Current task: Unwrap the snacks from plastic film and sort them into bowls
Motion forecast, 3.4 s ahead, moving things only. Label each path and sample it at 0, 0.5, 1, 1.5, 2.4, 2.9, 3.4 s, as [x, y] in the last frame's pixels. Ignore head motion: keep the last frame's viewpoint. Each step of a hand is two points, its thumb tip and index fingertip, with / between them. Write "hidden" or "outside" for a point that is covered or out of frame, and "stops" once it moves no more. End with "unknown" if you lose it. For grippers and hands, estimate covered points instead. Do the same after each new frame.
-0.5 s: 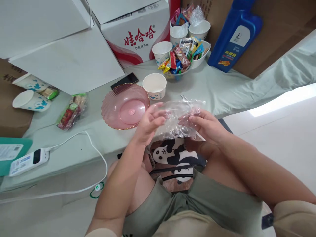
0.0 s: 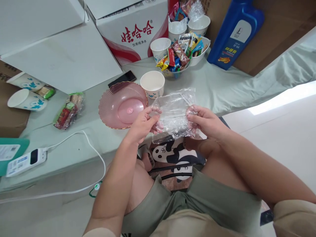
left hand: [163, 116]/[160, 112] [155, 112]/[158, 116] [164, 119]/[169, 114] [175, 120]/[173, 116] [73, 116]/[75, 125] [69, 131]/[66, 133] [64, 136]/[57, 141]
right hand: [183, 119]/[186, 116] [197, 111]/[198, 122] [181, 128]/[186, 132] [179, 123]/[179, 111] [138, 73]/[152, 79] [81, 116]/[68, 114] [72, 116]/[68, 111]

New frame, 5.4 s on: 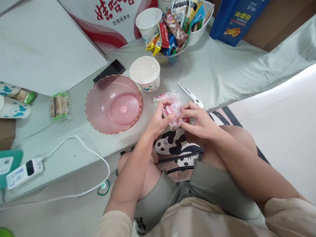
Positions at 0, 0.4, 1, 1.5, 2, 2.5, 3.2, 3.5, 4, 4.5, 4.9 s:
bunch of red and green snack bars: [171, 110] [169, 109] [165, 103] [167, 101] [166, 95] [174, 105] [182, 102] [183, 105] [179, 105] [175, 105] [175, 106]
clear plastic film: [171, 107] [171, 108] [166, 101] [168, 99] [166, 92] [174, 102] [178, 102] [180, 104] [174, 114] [177, 120] [172, 122]
white utility knife: [191, 95] [191, 95] [193, 89] [175, 99] [200, 109] [198, 85] [203, 88] stops
left hand: [176, 116]/[171, 106] [175, 121]/[173, 111] [170, 111]/[163, 98] [170, 110]/[164, 101] [171, 102]/[162, 95] [164, 105]/[157, 103] [157, 105]/[155, 109] [176, 115]/[176, 105] [173, 136]/[174, 139] [169, 120]/[168, 101] [163, 125]/[162, 102]
right hand: [179, 123]/[178, 124] [181, 111]/[183, 109] [196, 97]/[192, 100] [176, 103]/[174, 98] [202, 112]/[199, 107] [203, 88]/[201, 82] [214, 92]/[210, 86] [206, 105]/[206, 111] [186, 105]/[179, 103] [181, 115]/[172, 96] [182, 114]/[173, 95]

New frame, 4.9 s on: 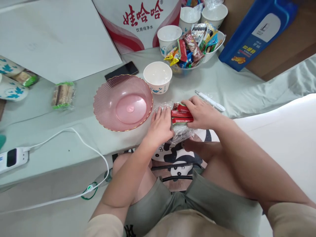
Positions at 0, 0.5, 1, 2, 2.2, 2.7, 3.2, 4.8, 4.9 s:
bunch of red and green snack bars: [182, 113] [180, 116] [182, 110] [180, 33] [128, 96] [130, 108] stops
clear plastic film: [178, 128] [179, 125] [180, 123] [181, 112] [177, 117] [179, 118] [184, 115] [188, 158] [191, 161]
left hand: [169, 130]/[171, 107] [169, 130]/[166, 108] [170, 130]/[166, 109] [170, 131]/[166, 111] [169, 131]/[165, 111] [166, 133]/[165, 110] [165, 129]/[173, 112] [136, 127]/[146, 145] [141, 124]/[150, 144]
right hand: [188, 122]/[182, 103] [187, 122]/[182, 110] [185, 122]/[182, 114] [160, 54]/[158, 34] [120, 101]/[116, 90] [182, 113]/[189, 92] [186, 102]/[183, 91] [237, 132]/[220, 125] [248, 145]/[226, 128]

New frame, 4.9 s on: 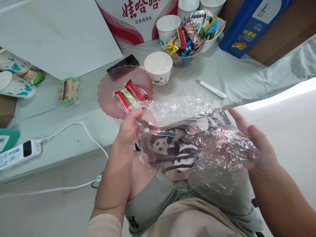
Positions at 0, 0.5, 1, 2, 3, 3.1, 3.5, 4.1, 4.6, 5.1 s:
clear plastic film: [193, 140] [198, 137] [191, 106] [157, 125] [184, 93] [186, 92] [180, 92] [191, 105] [186, 97] [187, 101]
left hand: [144, 106]/[153, 126] [151, 121]/[154, 122] [151, 75]/[155, 66] [144, 108]/[150, 94] unknown
right hand: [246, 119]/[226, 111] [245, 133]/[259, 122] [267, 107]/[275, 92] [164, 120]/[166, 115] [203, 78]/[205, 71] [203, 79]/[207, 69] [189, 99]/[187, 86] [201, 84]/[197, 87] [191, 91]/[192, 96] [203, 87]/[201, 90]

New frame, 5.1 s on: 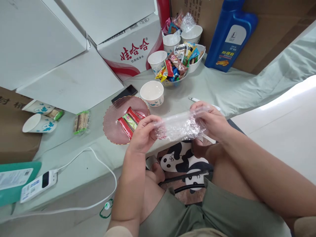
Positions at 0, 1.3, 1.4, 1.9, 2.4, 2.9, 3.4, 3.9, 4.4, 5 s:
clear plastic film: [178, 126] [173, 123] [178, 114] hidden hidden hidden hidden hidden hidden hidden
green-edged cracker packets: [81, 122] [81, 122] [81, 122] [81, 122] [81, 122] [81, 122] [65, 125] [163, 116] [174, 112] [168, 115]
clear plastic film: [82, 124] [82, 124] [82, 124] [82, 124] [82, 124] [82, 124] [65, 129] [165, 113] [177, 107] [169, 113]
left hand: [160, 121]/[160, 122] [167, 128]/[167, 116] [154, 123]/[151, 115] [96, 125]/[93, 125] [65, 132]/[60, 134] [65, 144]/[64, 146] [49, 149]/[49, 154] [108, 137]/[105, 141] [181, 119]/[175, 112] [175, 117]/[171, 110]
right hand: [190, 112]/[189, 114] [178, 126]/[180, 124] [181, 118]/[185, 119] [153, 94]/[152, 95] [138, 82]/[146, 87] [82, 130]/[81, 130] [73, 125]/[68, 123] [164, 120]/[164, 113] [177, 113]/[176, 100] [175, 117]/[167, 115]

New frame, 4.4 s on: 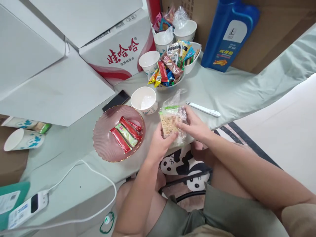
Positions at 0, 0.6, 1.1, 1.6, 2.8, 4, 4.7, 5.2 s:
white utility knife: [204, 109] [204, 109] [204, 103] [182, 117] [207, 110] stops
green-edged cracker packets: [171, 122] [165, 126] [170, 120] [172, 118] [176, 127] [183, 122] [183, 128] [183, 130]
clear plastic film: [174, 117] [166, 125] [172, 119] [174, 118] [179, 127] [181, 124] [166, 130] [161, 128]
left hand: [180, 132]/[172, 121] [173, 130]/[168, 120] [173, 131]/[170, 117] [177, 126]/[173, 122] [173, 138]/[173, 116] [168, 127]/[169, 131] [147, 118]/[150, 122] [138, 119]/[142, 121]
right hand: [175, 124]/[173, 108] [172, 130]/[163, 127] [206, 109]/[208, 110] [188, 124]/[182, 118] [187, 123]/[183, 105] [199, 114]/[194, 113] [187, 129]/[173, 121] [188, 131]/[180, 124]

